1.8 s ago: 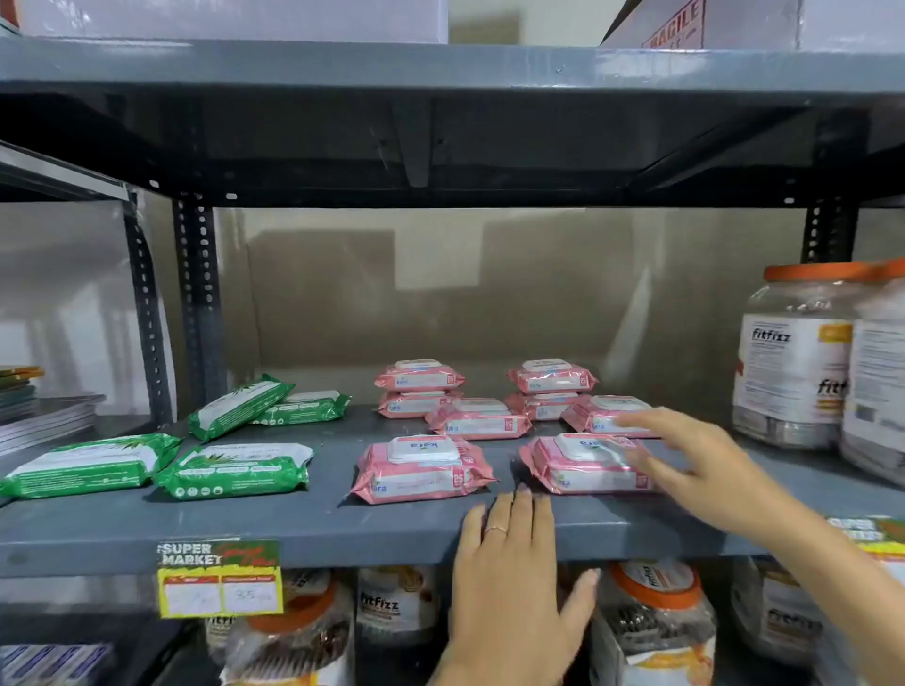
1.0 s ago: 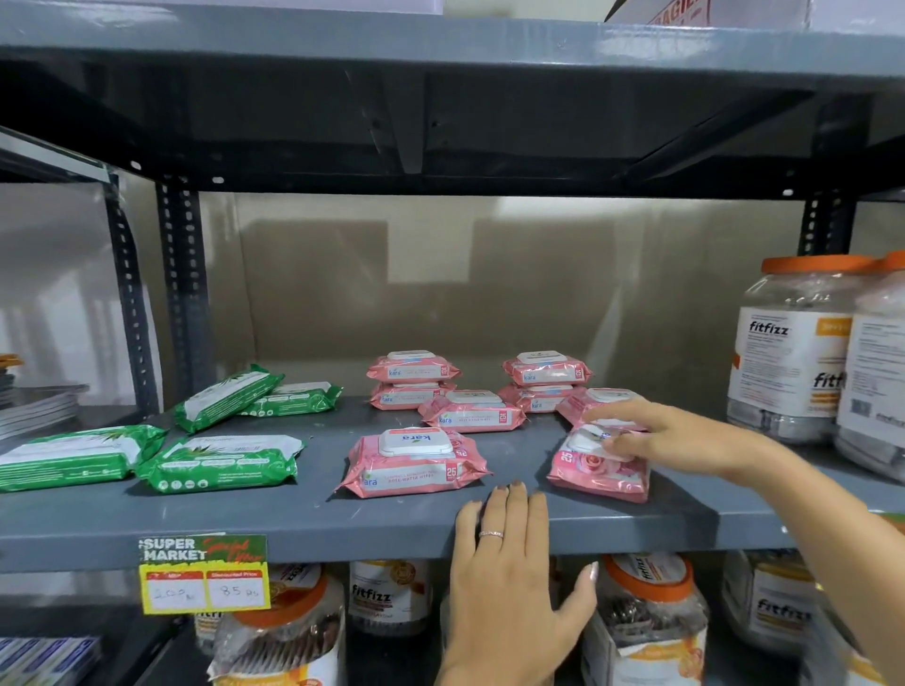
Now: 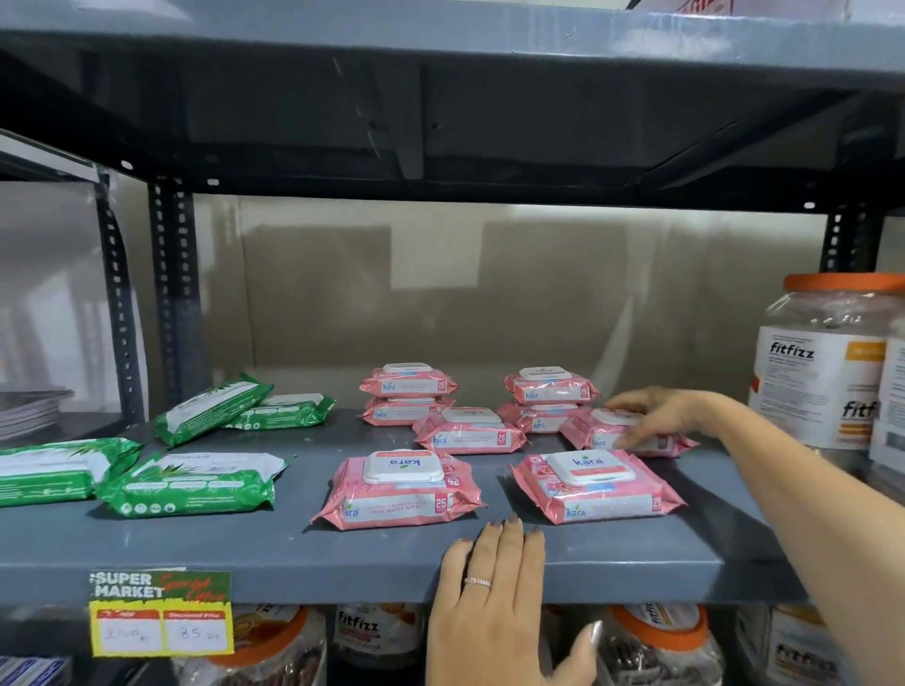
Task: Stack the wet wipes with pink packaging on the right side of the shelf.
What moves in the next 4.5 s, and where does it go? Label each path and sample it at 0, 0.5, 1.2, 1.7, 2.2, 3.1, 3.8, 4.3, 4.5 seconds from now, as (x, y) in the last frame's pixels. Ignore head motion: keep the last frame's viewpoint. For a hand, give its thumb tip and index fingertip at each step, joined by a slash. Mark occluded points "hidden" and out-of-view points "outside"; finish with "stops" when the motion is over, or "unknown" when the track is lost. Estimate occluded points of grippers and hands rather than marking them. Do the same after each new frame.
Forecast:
pink wet wipes pack: (626, 431) (598, 431) (600, 450) (589, 455) (585, 450) (538, 446) stops
left hand: (587, 628)/(528, 547) (586, 627)/(530, 545) (589, 625)/(534, 539) (589, 624)/(533, 541) (583, 625)/(534, 529) (428, 628)/(386, 553) (430, 633)/(380, 555) (427, 649)/(386, 552) (428, 651)/(386, 552)
right hand: (617, 452)/(606, 410) (605, 453)/(569, 403) (570, 408)/(580, 428) (595, 439)/(557, 422) (546, 408)/(593, 413) (397, 488)/(373, 459) (335, 464)/(406, 456) (472, 438)/(451, 404) (475, 442)/(444, 408)

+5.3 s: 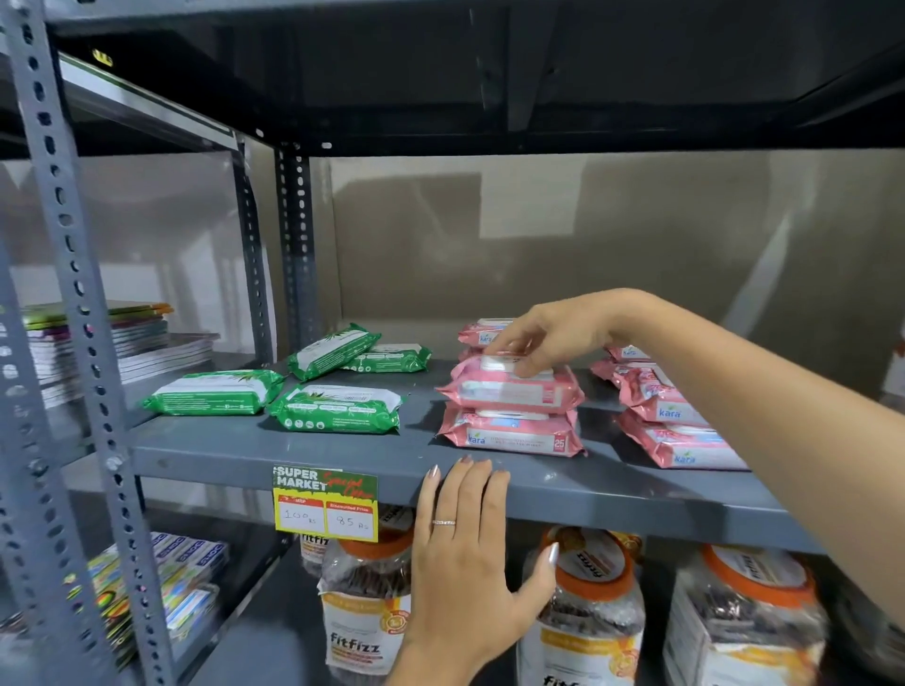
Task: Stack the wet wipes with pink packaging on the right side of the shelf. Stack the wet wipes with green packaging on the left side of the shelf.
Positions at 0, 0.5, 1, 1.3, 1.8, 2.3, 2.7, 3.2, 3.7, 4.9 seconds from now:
pink wet wipes pack: (511, 386) (506, 384) (517, 388) (516, 386) (541, 376) stops
green wet wipes pack: (215, 393) (215, 393) (215, 393) (215, 393) (215, 393) (215, 393) (222, 398) (343, 378) stops
left hand: (549, 547)/(502, 471) (548, 543)/(503, 472) (545, 542)/(499, 473) (532, 536)/(486, 455) (317, 485)/(308, 444) (323, 483)/(312, 438) (317, 496)/(314, 452) (325, 501)/(315, 451) (320, 499)/(315, 449) (312, 486)/(318, 447)
right hand: (511, 375)/(487, 364) (492, 366)/(482, 358) (486, 384)/(480, 357) (491, 381)/(478, 350) (323, 389)/(326, 357) (302, 404)/(318, 380) (182, 425)/(192, 377) (326, 394)/(309, 360) (304, 378)/(342, 378) (320, 328)/(334, 315)

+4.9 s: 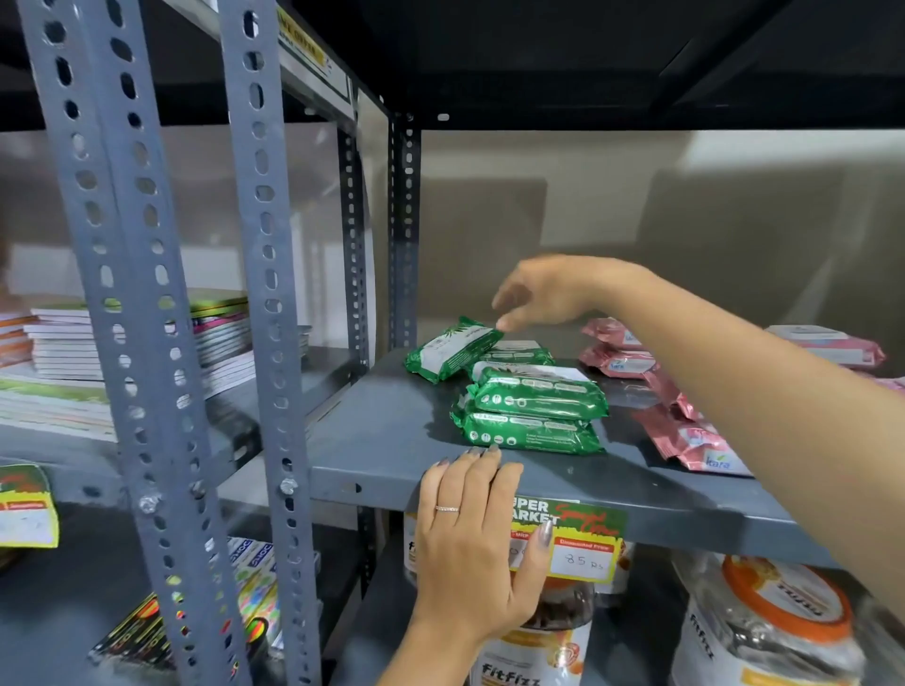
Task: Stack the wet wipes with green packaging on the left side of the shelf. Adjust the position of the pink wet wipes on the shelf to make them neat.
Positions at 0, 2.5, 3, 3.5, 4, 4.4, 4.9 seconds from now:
pink wet wipes pack: (693, 443) (693, 443) (693, 443) (693, 443) (693, 443) (700, 448) (741, 450)
pink wet wipes pack: (674, 396) (674, 396) (674, 396) (674, 396) (674, 396) (718, 398) (723, 391)
green wet wipes pack: (536, 393) (536, 393) (536, 393) (499, 386) (529, 393) stops
green wet wipes pack: (452, 351) (507, 337) (493, 333) (507, 336) stops
left hand: (535, 517)/(515, 466) (510, 480)/(498, 466) (538, 513)/(519, 464) (535, 520)/(509, 467) (686, 597)/(651, 491) (754, 668)/(711, 526) (742, 663)/(724, 523)
right hand: (493, 326)/(491, 310) (491, 334)/(517, 314) (471, 333)/(481, 310) (463, 379)/(483, 353) (650, 375)/(664, 323) (680, 437)/(689, 362) (768, 370)/(771, 312)

